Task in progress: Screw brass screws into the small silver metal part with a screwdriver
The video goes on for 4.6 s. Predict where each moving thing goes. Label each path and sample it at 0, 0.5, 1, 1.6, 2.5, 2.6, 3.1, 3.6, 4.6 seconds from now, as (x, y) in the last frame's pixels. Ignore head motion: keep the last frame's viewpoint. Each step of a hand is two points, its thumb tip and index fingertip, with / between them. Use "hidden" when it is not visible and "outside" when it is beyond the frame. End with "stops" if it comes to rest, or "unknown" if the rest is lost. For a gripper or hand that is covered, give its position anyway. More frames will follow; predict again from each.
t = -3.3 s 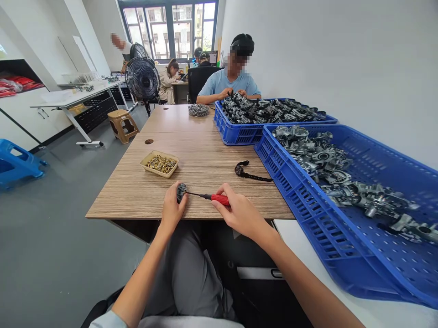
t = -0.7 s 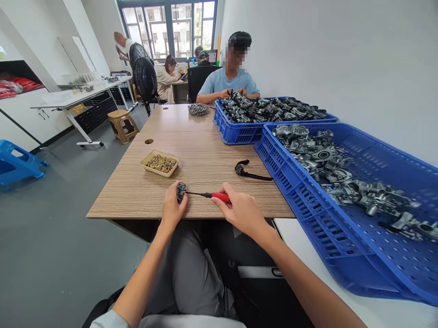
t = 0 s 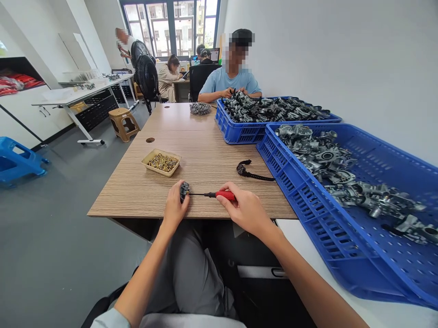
right hand: (219, 195)/(221, 196) (217, 196)/(220, 197) (218, 200)/(218, 202) (216, 197)/(220, 195) (215, 197)/(218, 195) (216, 199)/(215, 196) (216, 197)/(216, 187) (217, 196)/(217, 190) (217, 193)/(219, 192)

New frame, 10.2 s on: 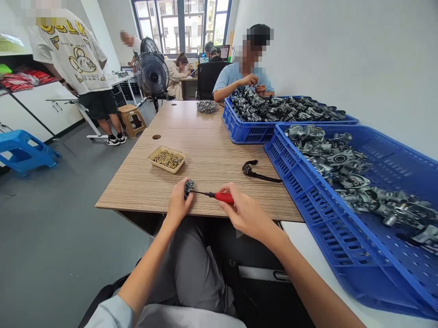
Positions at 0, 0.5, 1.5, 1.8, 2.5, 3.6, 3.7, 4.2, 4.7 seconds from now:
right hand: (221, 201)/(220, 196) (221, 197)/(225, 195) (224, 192)/(228, 191) (224, 192)/(229, 191) (223, 193)/(228, 193) stops

